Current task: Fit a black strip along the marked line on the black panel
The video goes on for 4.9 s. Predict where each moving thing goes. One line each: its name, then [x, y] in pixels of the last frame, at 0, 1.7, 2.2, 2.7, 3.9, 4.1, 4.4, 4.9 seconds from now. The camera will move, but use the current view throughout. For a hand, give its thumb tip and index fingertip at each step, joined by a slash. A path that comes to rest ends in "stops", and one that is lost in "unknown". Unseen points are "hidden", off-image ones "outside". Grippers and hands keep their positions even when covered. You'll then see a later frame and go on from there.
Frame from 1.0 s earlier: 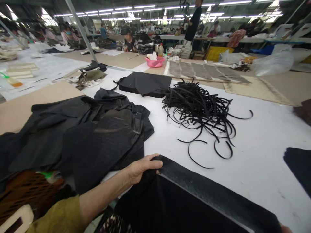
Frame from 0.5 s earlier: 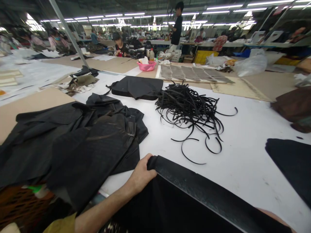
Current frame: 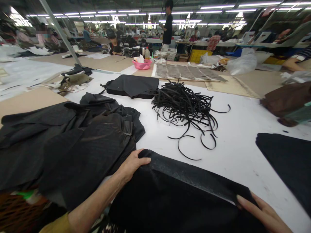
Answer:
black fabric panel with marked slit: [177, 204] [185, 209] [182, 192] [181, 213] stops
thin black strip: [180, 151] [180, 151] [180, 151] [179, 145] hidden hidden [190, 184] hidden
thin black strip: [209, 148] [209, 148] [209, 148] [209, 148] [220, 150] [190, 147] [161, 180] [155, 227]
right hand: [235, 193]/[224, 182] [235, 199]/[238, 207] [240, 194]/[234, 192] [201, 162]/[194, 159] unknown

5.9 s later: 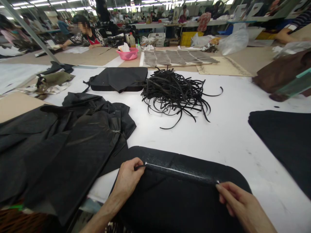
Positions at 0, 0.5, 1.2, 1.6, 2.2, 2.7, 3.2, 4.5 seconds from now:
left hand: [143, 167]/[143, 172] [142, 166]/[143, 171] [146, 165]/[143, 170] [145, 165]/[142, 169] [144, 165]/[139, 166] [142, 170]/[145, 163] [141, 165]/[144, 168] [142, 164]/[141, 170]
right hand: [216, 185]/[221, 200] [214, 184]/[220, 198] [219, 185]/[221, 196] [217, 184]/[221, 197] [218, 184]/[221, 196] [214, 185]/[216, 191] stops

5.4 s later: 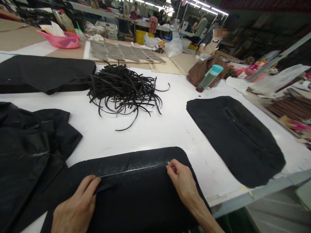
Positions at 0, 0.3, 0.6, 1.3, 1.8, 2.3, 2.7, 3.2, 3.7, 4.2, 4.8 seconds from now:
thin black strip: [108, 186] [108, 186] [108, 186] [108, 186] [108, 186] [108, 186] [114, 198] [121, 210] [129, 170] [131, 166] [130, 167]
left hand: [90, 189]/[98, 178] [86, 198]/[99, 182] [78, 207]/[97, 185] [86, 221]/[104, 195] [115, 204]/[136, 183] [69, 221]/[102, 187] [79, 232]/[104, 201] [103, 212]/[106, 217] [94, 174]/[92, 180] [95, 171]/[93, 178] [94, 170]/[92, 177]
right hand: [169, 166]/[172, 174] [169, 166]/[172, 174] [170, 166]/[173, 168] [173, 169]/[168, 164] [145, 184]/[132, 176] [169, 182]/[159, 171] [153, 204]/[149, 192] [156, 187]/[155, 193] [165, 159]/[169, 166] [167, 157]/[170, 163] [167, 158]/[172, 165]

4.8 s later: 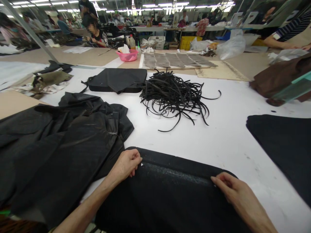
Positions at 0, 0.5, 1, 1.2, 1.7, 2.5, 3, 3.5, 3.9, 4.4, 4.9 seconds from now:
thin black strip: [176, 169] [178, 169] [177, 169] [179, 169] [186, 169] [186, 171] [182, 172] [178, 173] [179, 174] [175, 174] [175, 174]
left hand: [142, 158]/[140, 163] [142, 159]/[140, 163] [140, 159]/[139, 161] [139, 161]/[145, 160] [138, 170]/[153, 163] [142, 175]/[160, 165] [136, 172]/[149, 163] [151, 179]/[166, 170] [151, 179]/[166, 169] [149, 180]/[162, 168] [135, 174]/[149, 162]
right hand: [213, 177]/[219, 189] [214, 176]/[218, 188] [215, 178]/[219, 188] [215, 177]/[219, 187] [219, 180]/[219, 185] [219, 180]/[225, 187] [221, 181]/[218, 181] [220, 178]/[216, 176] [224, 183]/[214, 174] [194, 187]/[183, 172] [209, 188]/[196, 173]

